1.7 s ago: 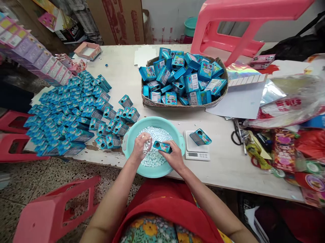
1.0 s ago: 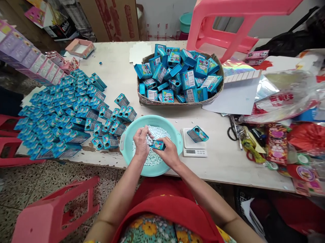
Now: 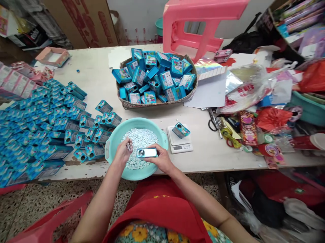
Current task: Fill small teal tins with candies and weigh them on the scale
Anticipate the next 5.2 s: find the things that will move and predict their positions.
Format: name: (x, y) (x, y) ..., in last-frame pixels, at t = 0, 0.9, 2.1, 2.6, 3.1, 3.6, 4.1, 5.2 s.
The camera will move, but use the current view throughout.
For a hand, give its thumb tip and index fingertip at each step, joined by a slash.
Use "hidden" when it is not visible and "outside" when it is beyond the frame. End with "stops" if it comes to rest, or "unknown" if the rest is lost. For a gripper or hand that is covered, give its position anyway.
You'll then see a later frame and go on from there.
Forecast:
small teal candy tin: (181, 131) (181, 131) (183, 129) (129, 143) (69, 158) stops
small teal candy tin: (147, 153) (203, 150) (203, 143) (183, 134) (182, 133) (182, 133) (182, 132) (180, 134)
left hand: (129, 135)/(130, 140) (178, 126)/(181, 126) (181, 130)/(186, 125) unknown
right hand: (145, 159)/(148, 149) (203, 151)/(208, 146) (202, 143)/(208, 140) (183, 137)/(191, 129) (206, 140)/(204, 139) (199, 140)/(198, 139) (180, 133)/(184, 129) (180, 136)/(182, 130)

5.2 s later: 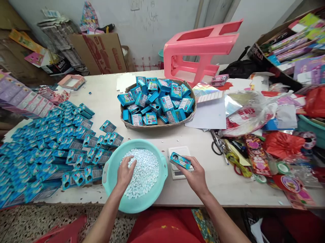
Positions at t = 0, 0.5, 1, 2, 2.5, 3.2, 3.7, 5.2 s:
small teal candy tin: (151, 119) (151, 118) (153, 113) (161, 184) (160, 180) (157, 180) (149, 175) (143, 179)
left hand: (137, 161)/(136, 156) (159, 120)/(152, 117) (157, 117)/(151, 112) (133, 155)/(129, 153) (144, 188)/(145, 183) (152, 187)/(151, 184) unknown
right hand: (178, 166)/(181, 158) (195, 167)/(198, 158) (201, 163)/(202, 156) (163, 177)/(163, 175) (163, 174)/(163, 171) (158, 177)/(160, 175) (145, 180)/(150, 170) (138, 187)/(141, 178)

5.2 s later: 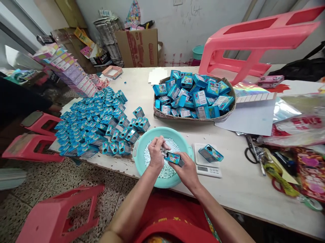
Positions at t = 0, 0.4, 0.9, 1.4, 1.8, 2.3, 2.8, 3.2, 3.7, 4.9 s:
small teal candy tin: (173, 158) (178, 158) (180, 153) (167, 155) (163, 157) (167, 157) (170, 155) (171, 154) (187, 165) (250, 188)
left hand: (161, 137)/(164, 143) (155, 139)/(158, 142) (168, 176)/(166, 175) (156, 145)/(154, 148) (152, 138)/(152, 143) (156, 135)/(157, 142) (161, 134)/(160, 142) (162, 132)/(160, 140) (165, 143)/(165, 145) (195, 133)/(190, 138)
right hand: (170, 162)/(173, 155) (176, 162)/(180, 154) (178, 156)/(183, 151) (166, 158)/(168, 153) (162, 160)/(164, 154) (165, 159)/(167, 153) (168, 158)/(171, 152) (169, 157)/(172, 151) (185, 171)/(189, 162) (248, 191)/(255, 190)

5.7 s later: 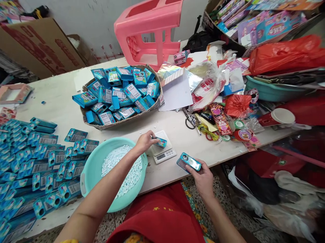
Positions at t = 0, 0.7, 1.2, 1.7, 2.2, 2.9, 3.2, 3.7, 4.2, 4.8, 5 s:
left hand: (160, 141)/(156, 139) (151, 123)/(150, 128) (147, 134)/(145, 133) (154, 141)/(154, 142) (153, 139)/(157, 138) (147, 134)/(145, 132) (148, 142)/(149, 141) (155, 152)/(156, 151) (138, 155)/(138, 156) (143, 148)/(143, 146) (154, 140)/(153, 137)

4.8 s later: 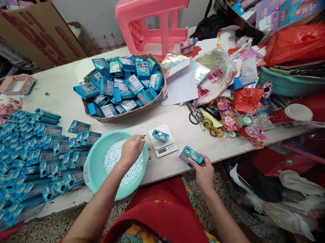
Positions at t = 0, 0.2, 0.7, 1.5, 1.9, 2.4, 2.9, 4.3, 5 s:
small teal candy tin: (160, 136) (160, 136) (163, 136) (75, 195) (76, 190) stops
small teal candy tin: (191, 157) (193, 157) (189, 150) (161, 139) (161, 139) (157, 139) (121, 165) (159, 137) (159, 137)
left hand: (144, 141)/(144, 139) (155, 134)/(154, 131) (162, 139)/(163, 130) (74, 198)/(69, 197) (106, 174)/(105, 170) (115, 168)/(118, 170) (84, 161)/(97, 169) (139, 127)/(142, 125) (118, 160)/(121, 156)
right hand: (190, 159)/(196, 154) (192, 158)/(198, 154) (187, 153)/(193, 148) (173, 146)/(179, 139) (177, 150)/(179, 145) (151, 143)/(158, 136) (118, 172)/(115, 164) (172, 124)/(173, 122) (153, 114)/(154, 114)

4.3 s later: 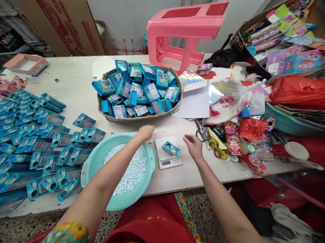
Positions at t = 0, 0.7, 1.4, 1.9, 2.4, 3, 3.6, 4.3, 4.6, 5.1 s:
small teal candy tin: (171, 148) (171, 148) (171, 151) (142, 166) (127, 174) (170, 148) (169, 148) (169, 148) (169, 148) (145, 161)
left hand: (150, 134)/(153, 132) (124, 164)/(126, 161) (123, 189)/(123, 182) (103, 165)/(106, 174) (90, 166)/(103, 174) (125, 169)/(125, 163) (123, 163)/(120, 153) (149, 143)/(151, 142) (137, 187)/(137, 182) (98, 175)/(104, 181)
right hand: (184, 138)/(185, 136) (171, 125)/(171, 125) (167, 156)/(177, 147) (139, 174)/(143, 164) (124, 180)/(125, 172) (167, 154)/(173, 148) (188, 196)/(191, 191) (195, 204)/(195, 198) (182, 171)/(189, 161) (144, 174)/(145, 161)

